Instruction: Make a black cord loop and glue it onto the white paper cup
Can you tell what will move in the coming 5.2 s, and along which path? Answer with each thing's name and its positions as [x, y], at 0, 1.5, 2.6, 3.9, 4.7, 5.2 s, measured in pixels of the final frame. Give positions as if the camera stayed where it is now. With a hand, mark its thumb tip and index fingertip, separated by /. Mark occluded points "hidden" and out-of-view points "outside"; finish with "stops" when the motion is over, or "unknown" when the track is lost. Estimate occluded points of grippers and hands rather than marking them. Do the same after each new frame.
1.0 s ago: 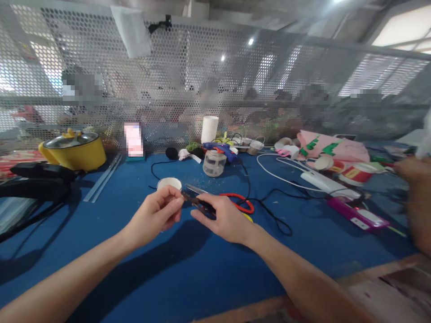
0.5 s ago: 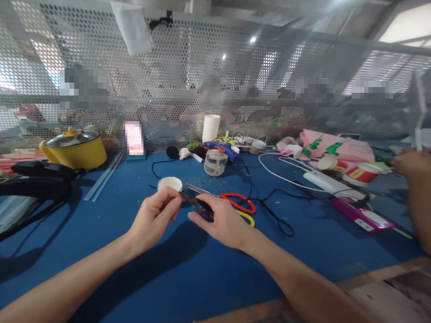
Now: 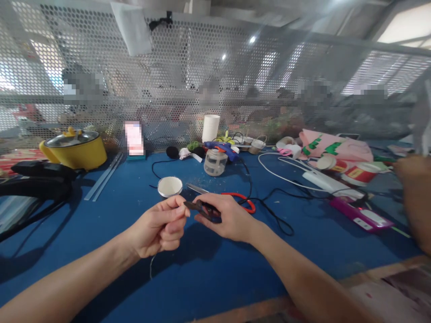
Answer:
dark-handled pliers: [203, 209] [193, 234] stops
thin silver wire: [162, 239] [178, 197] [177, 195] [181, 192] [180, 194] [182, 189]
left hand: [186, 206]/[184, 211] [186, 197]/[185, 207] [180, 196]/[184, 201] [185, 200]/[190, 203] [181, 199]/[182, 207] [179, 196]/[185, 206]
right hand: [195, 218]/[193, 210] [180, 190]/[180, 195] [183, 177]/[183, 182] [184, 178]/[187, 182] [183, 181]/[185, 187] [191, 172]/[191, 179]

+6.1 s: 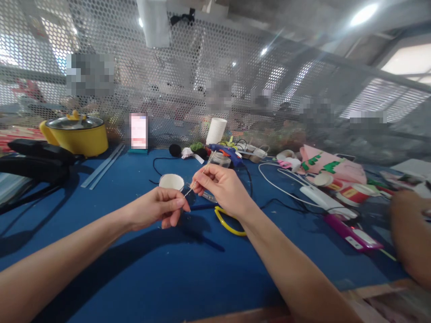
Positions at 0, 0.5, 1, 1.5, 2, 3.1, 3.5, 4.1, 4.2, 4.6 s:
left hand: [191, 199]/[188, 211] [187, 196]/[175, 211] [184, 193]/[184, 210] [188, 197]/[183, 208] [185, 195]/[185, 208] [190, 200]/[186, 208] [187, 197]/[186, 208] [186, 192]/[187, 205] [188, 196]/[184, 206] [186, 200]/[183, 204]
right hand: [194, 173]/[194, 182] [200, 167]/[201, 175] [196, 172]/[196, 181] [187, 179]/[186, 186] [189, 176]/[186, 184] [188, 179]/[184, 182] [189, 178]/[187, 181] [187, 179]/[188, 182] [188, 177]/[190, 181] [186, 181]/[188, 184]

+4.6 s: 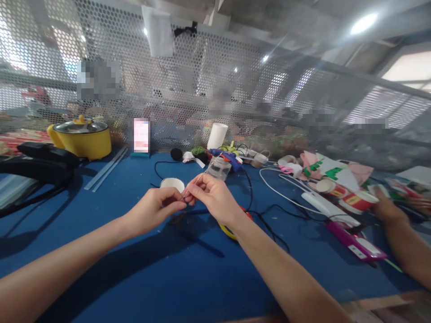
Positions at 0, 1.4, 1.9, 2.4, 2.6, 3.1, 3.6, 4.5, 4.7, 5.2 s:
left hand: [186, 204]/[183, 208] [181, 203]/[179, 210] [181, 201]/[182, 205] [174, 199]/[175, 205] [175, 198]/[171, 207] [175, 195]/[172, 203] [177, 194]/[179, 198] [181, 195]/[181, 201] stops

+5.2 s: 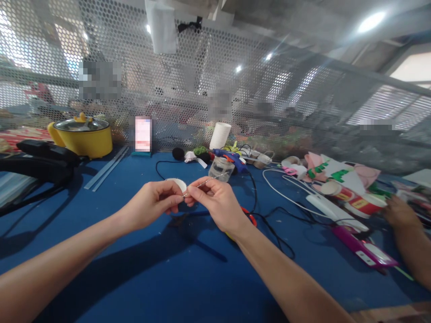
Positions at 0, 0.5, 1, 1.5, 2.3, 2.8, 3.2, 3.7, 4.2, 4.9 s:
thin silver wire: [185, 195] [184, 192] [183, 194] [184, 195] [188, 190] [187, 191] [185, 192] [187, 191] [187, 195] [194, 195]
left hand: [184, 197]/[183, 204] [180, 197]/[180, 201] [179, 198]/[178, 204] [184, 201]/[179, 208] [187, 198]/[181, 206] [183, 198]/[180, 206] [179, 197]/[178, 206] [184, 191]/[185, 206] [188, 198]/[188, 209] [190, 211]/[187, 221]
right hand: [189, 187]/[190, 190] [187, 187]/[187, 188] [187, 185]/[186, 187] [187, 185]/[186, 188] [194, 177]/[192, 180] [194, 178]/[192, 180] [193, 176]/[191, 181] [200, 172]/[195, 179] [193, 182]/[190, 186] [195, 182]/[192, 184]

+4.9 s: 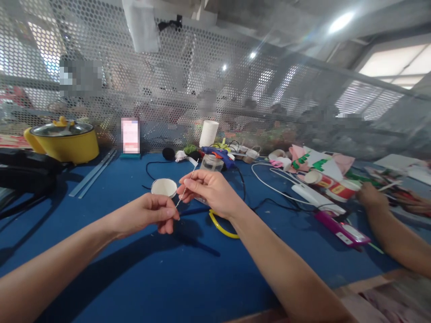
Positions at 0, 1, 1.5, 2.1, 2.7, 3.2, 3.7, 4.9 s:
thin silver wire: [182, 195] [192, 196] [190, 203] [191, 206] [138, 155] [145, 167] [167, 182] [166, 186]
paper cup, white inside and black outside: [164, 188] [129, 176] [126, 172] stops
black cord: [147, 169] [147, 169] [148, 174] [159, 168] [156, 178] [159, 175] [173, 185] [169, 192]
left hand: [179, 212]/[177, 221] [129, 179]/[126, 178] [146, 187]/[153, 191] [164, 191]/[174, 180] [149, 157]/[153, 162] [154, 162]/[157, 163] [179, 183]/[172, 196] [174, 178]/[172, 194]
right hand: [182, 182]/[180, 184] [190, 174]/[185, 179] [181, 183]/[181, 184] [183, 188]/[188, 191] [160, 176]/[160, 178] [163, 171]/[163, 173] [179, 189]/[177, 186] [189, 170]/[186, 171]

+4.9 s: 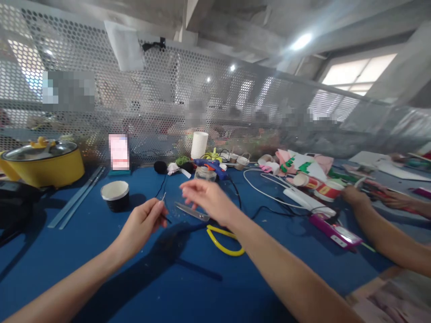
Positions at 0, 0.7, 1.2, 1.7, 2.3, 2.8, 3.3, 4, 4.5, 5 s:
black cord: [164, 215] [167, 211] [167, 208] [166, 209] [167, 213] stops
blue hot glue gun: [211, 165] [212, 166] [213, 157] [210, 195] [207, 203] stops
left hand: [168, 199]/[167, 216] [168, 203]/[172, 210] [167, 201]/[170, 207] [168, 202]/[170, 209] [170, 204]/[173, 212] stops
right hand: [184, 189]/[181, 189] [213, 169]/[216, 173] [213, 172]/[214, 167] [202, 210]/[197, 212] [201, 214]/[200, 212] [201, 214]/[200, 210] [201, 212]/[201, 213] [201, 217]/[198, 214] [200, 215]/[201, 218] [200, 215]/[203, 224]

